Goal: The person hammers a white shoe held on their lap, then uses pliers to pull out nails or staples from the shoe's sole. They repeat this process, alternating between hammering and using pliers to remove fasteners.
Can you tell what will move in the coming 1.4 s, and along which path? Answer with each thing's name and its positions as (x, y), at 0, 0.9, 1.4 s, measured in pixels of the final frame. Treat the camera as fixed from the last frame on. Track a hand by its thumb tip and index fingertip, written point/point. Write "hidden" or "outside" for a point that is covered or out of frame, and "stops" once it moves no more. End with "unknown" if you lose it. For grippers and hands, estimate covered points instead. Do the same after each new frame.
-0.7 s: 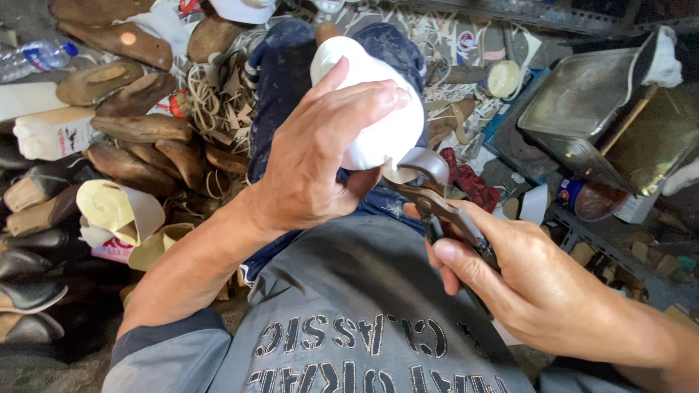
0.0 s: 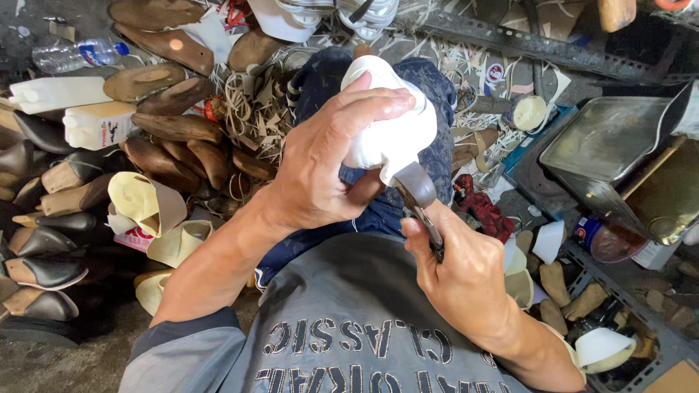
white shoe on a last: (389, 118) (367, 134) (373, 122)
metal lasting pliers: (421, 207) (386, 218) (392, 182)
left hand: (389, 155)/(396, 107) (354, 177)/(357, 124) (347, 149)/(355, 95)
right hand: (413, 226)/(416, 218) (392, 233)/(383, 202) (395, 203)/(377, 161)

